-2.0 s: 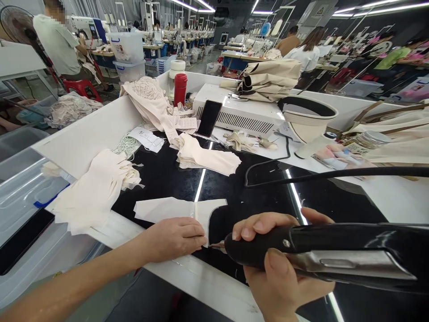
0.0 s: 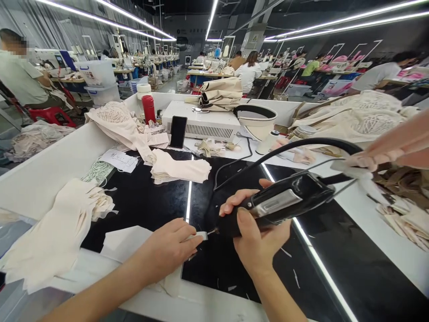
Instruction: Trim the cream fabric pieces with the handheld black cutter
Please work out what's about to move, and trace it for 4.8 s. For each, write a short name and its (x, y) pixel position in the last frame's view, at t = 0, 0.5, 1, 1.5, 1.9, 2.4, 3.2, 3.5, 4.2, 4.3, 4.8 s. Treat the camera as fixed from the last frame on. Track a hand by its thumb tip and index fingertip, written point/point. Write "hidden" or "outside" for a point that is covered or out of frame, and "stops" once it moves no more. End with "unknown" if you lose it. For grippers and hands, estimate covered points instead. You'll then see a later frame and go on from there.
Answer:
black handheld electric cutter: (275, 204) (271, 203) (266, 202) (274, 210) (276, 217) (272, 212) (266, 205) (260, 206) (257, 214) (267, 216) (262, 217)
left hand: (195, 244)/(202, 241) (195, 241)/(200, 239) (195, 242)/(201, 239) (195, 242)/(200, 240) (187, 244)/(193, 243) (185, 242)/(191, 243) stops
right hand: (236, 201)/(259, 185) (232, 202)/(256, 184) (230, 202)/(253, 184) (234, 210)/(255, 190) (233, 215)/(256, 194) (232, 211)/(255, 191) (227, 202)/(249, 185) (223, 204)/(247, 187) (221, 213)/(243, 193) (226, 212)/(248, 192) (225, 217)/(246, 194)

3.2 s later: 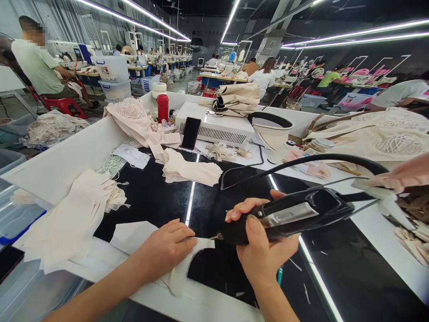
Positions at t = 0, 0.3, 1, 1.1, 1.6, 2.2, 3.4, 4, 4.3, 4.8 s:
black handheld electric cutter: (286, 216) (279, 215) (276, 223) (287, 227) (282, 227) (293, 228) (304, 269) (309, 273) (298, 244) (278, 230)
cream fabric piece: (152, 240) (152, 240) (151, 240) (151, 240) (151, 240) (151, 240) (161, 235) stops
left hand: (191, 242)/(198, 244) (191, 243)/(197, 244) (191, 244)/(198, 243) (191, 244)/(198, 243) (190, 244)/(197, 243) (191, 243)/(197, 244) (172, 249)/(190, 246) (198, 302)/(201, 255) stops
right hand: (243, 208)/(268, 193) (238, 209)/(265, 195) (237, 218)/(262, 201) (242, 218)/(267, 200) (241, 223)/(265, 202) (249, 221)/(274, 203) (242, 249)/(278, 232) (244, 251)/(276, 232) (242, 232)/(271, 214) (233, 222)/(258, 206)

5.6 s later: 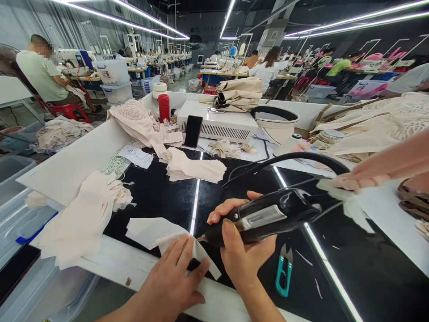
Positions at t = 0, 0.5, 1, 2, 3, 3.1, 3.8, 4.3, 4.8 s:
black handheld electric cutter: (263, 216) (256, 208) (248, 205) (315, 242) (306, 239) (305, 238) (306, 252) (292, 230) (286, 229)
cream fabric piece: (169, 233) (170, 233) (170, 232) (188, 238) (185, 231) stops
left hand: (201, 305)/(209, 256) (204, 304)/(209, 256) (206, 305)/(209, 257) (175, 242)/(180, 243) (203, 257)/(210, 250) (204, 258)/(209, 251) (196, 263)/(207, 258) stops
right hand: (221, 213)/(250, 195) (221, 207)/(245, 190) (215, 204)/(238, 188) (260, 235)/(285, 212) (249, 230)/(274, 211) (249, 231)/(274, 211) (252, 245)/(274, 217) (245, 228)/(269, 204) (236, 224)/(258, 202)

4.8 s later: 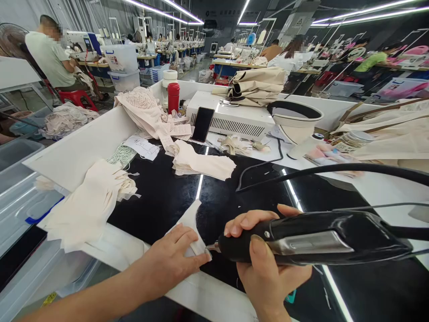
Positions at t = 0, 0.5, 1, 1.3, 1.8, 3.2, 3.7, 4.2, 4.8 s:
black handheld electric cutter: (308, 239) (287, 227) (281, 236) (280, 235) (283, 236) (269, 222) (271, 226) (271, 216) (255, 204)
cream fabric piece: (186, 227) (186, 228) (183, 237) (182, 247) (178, 266) (174, 270) stops
left hand: (196, 257)/(210, 255) (197, 257)/(208, 255) (203, 280)/(206, 258) (199, 261)/(202, 253) (187, 252)/(196, 249) (188, 237)/(195, 237) (181, 243)/(189, 238) stops
right hand: (248, 227)/(275, 206) (240, 219)/(270, 201) (237, 226)/(267, 210) (234, 226)/(267, 210) (242, 227)/(270, 207) (229, 217)/(254, 199) (229, 218)/(255, 200) (226, 212)/(252, 194) (215, 201)/(239, 186)

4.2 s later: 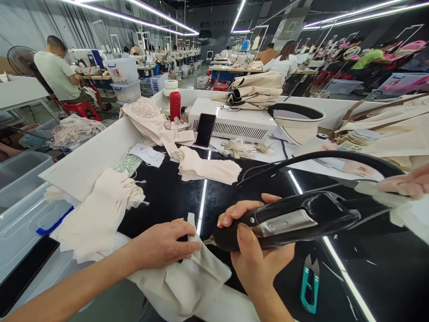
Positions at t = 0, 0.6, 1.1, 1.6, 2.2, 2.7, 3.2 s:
black handheld electric cutter: (284, 221) (265, 209) (260, 205) (250, 193) (301, 196) (281, 191) (281, 191)
cream fabric piece: (186, 277) (188, 279) (188, 278) (184, 277) (188, 275) (184, 269) (194, 284)
teal thread snips: (310, 283) (310, 283) (310, 283) (310, 283) (310, 283) (298, 285) (305, 303)
left hand: (190, 252)/(199, 246) (192, 251)/(201, 247) (193, 251)/(200, 246) (188, 247)/(198, 241) (208, 247)/(205, 250) (199, 240)/(190, 237) (220, 264)/(214, 260)
right hand: (238, 218)/(263, 199) (225, 207)/(249, 192) (221, 203)/(246, 188) (220, 198)/(242, 193) (287, 250)/(281, 223) (299, 282)/(282, 270) (292, 292)/(290, 302)

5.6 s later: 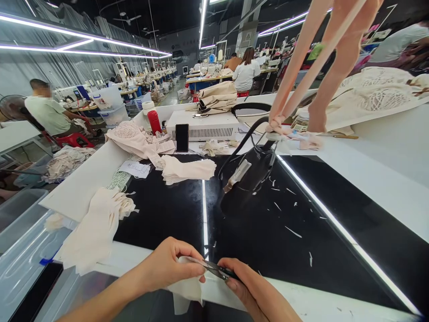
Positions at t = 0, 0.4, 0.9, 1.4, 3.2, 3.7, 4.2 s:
cream fabric piece: (186, 286) (186, 288) (185, 289) (186, 291) hidden (199, 267) (181, 204)
teal thread snips: (218, 271) (213, 271) (212, 270) (213, 270) (292, 236) (292, 236) hidden
right hand: (225, 272)/(211, 268) (221, 272)/(207, 269) (218, 271)/(205, 270) (219, 271)/(207, 269) (232, 262)/(219, 244) unknown

